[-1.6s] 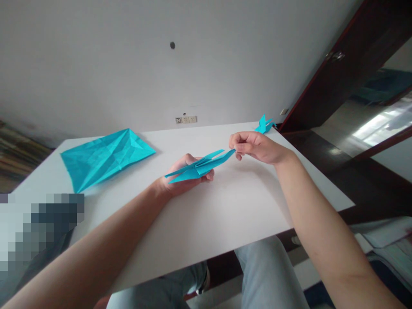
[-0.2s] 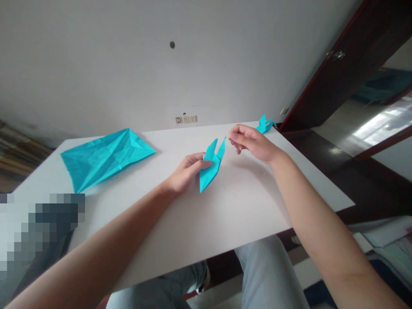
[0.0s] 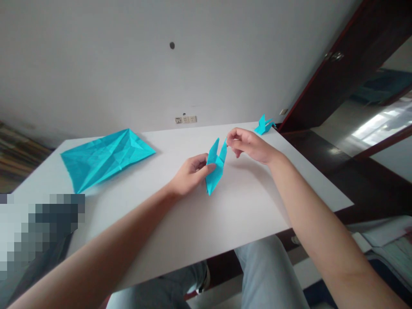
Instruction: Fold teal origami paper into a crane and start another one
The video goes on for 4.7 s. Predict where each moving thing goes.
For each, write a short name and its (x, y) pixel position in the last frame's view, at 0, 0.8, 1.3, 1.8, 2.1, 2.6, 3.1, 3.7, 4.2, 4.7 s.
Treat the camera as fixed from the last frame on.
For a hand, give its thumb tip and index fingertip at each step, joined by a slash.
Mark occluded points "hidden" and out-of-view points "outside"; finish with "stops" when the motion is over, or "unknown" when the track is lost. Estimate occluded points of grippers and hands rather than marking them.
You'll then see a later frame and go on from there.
teal origami crane: (216, 168) (218, 168) (218, 169) (217, 170) (216, 169) (218, 169) (217, 165) (222, 152) (218, 159) (217, 154)
left hand: (218, 166)/(212, 171) (220, 167)/(213, 173) (220, 166)/(214, 172) (219, 166)/(216, 172) (219, 166)/(216, 172) (221, 166)/(214, 172) (219, 164)/(212, 169) (215, 171)/(213, 159) (217, 168)/(212, 153) (215, 167)/(208, 148)
right hand: (223, 141)/(227, 143) (220, 140)/(227, 142) (223, 150)/(220, 138) (222, 156)/(223, 141) (222, 156)/(224, 146) (218, 145)/(223, 142) (215, 147)/(221, 148) (226, 132)/(232, 137) (217, 143)/(223, 145) (217, 145)/(223, 148)

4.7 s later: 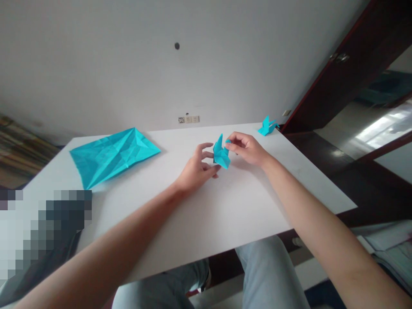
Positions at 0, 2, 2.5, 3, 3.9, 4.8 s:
teal origami crane: (221, 154) (262, 130) stops
creased teal paper sheet: (115, 155) (78, 163) (84, 90) (243, 173) (242, 196) (248, 221)
right hand: (222, 145)/(227, 148) (140, 162)/(133, 160) (181, 86)/(209, 112) (260, 155)/(256, 164) (260, 161)/(257, 163) (268, 165)/(267, 158)

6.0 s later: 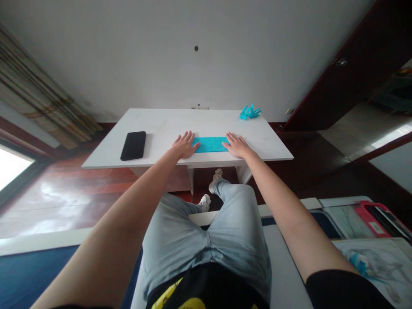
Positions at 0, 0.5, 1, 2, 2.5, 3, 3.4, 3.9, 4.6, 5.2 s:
creased teal paper sheet: (211, 144) (216, 142) (213, 145) (219, 137) (214, 127) (214, 136) (214, 139) (216, 139) (215, 141) (212, 143)
left hand: (200, 145)/(196, 135) (200, 145)/(193, 134) (204, 149)/(199, 134) (211, 136)/(211, 136) (202, 130)/(202, 128) (217, 150)/(211, 137) (208, 143)/(206, 140) (213, 149)/(208, 138) (212, 148)/(213, 142) (217, 149)/(208, 136)
right hand: (220, 144)/(223, 134) (227, 143)/(234, 132) (225, 145)/(228, 135) (227, 145)/(228, 136) (226, 145)/(234, 129) (226, 144)/(234, 129) (226, 148)/(226, 141) (220, 147)/(218, 135) (220, 142)/(227, 126) (226, 137)/(235, 127)

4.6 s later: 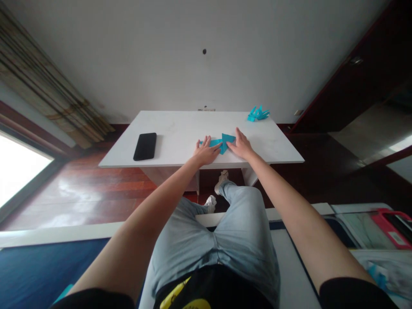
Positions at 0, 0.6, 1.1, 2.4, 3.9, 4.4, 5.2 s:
creased teal paper sheet: (222, 142) (220, 144) (217, 133) (218, 120) (220, 122) stops
left hand: (220, 149)/(221, 144) (225, 151)/(216, 137) (219, 141)/(211, 131) (214, 123)/(211, 118) (223, 125)/(219, 115) (219, 123)/(217, 114) (216, 123)/(217, 114)
right hand: (227, 143)/(235, 128) (233, 138)/(243, 129) (240, 137)/(245, 132) (221, 117)/(225, 119) (218, 118)/(220, 119) (222, 122)/(221, 117) (220, 122)/(217, 117)

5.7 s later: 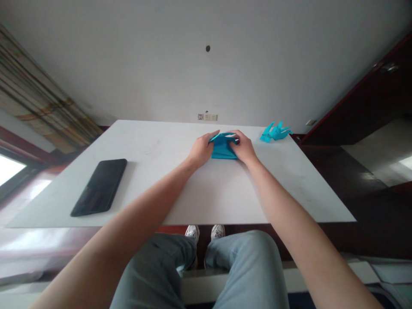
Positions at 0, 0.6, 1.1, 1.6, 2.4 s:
left hand: (215, 142)/(222, 133) (213, 131)/(213, 127) (217, 131)/(221, 141) (226, 147)/(224, 145) (216, 148)/(220, 144)
right hand: (229, 143)/(226, 135) (218, 151)/(210, 150) (218, 153)/(217, 153) (240, 135)/(238, 138) (228, 148)/(227, 144)

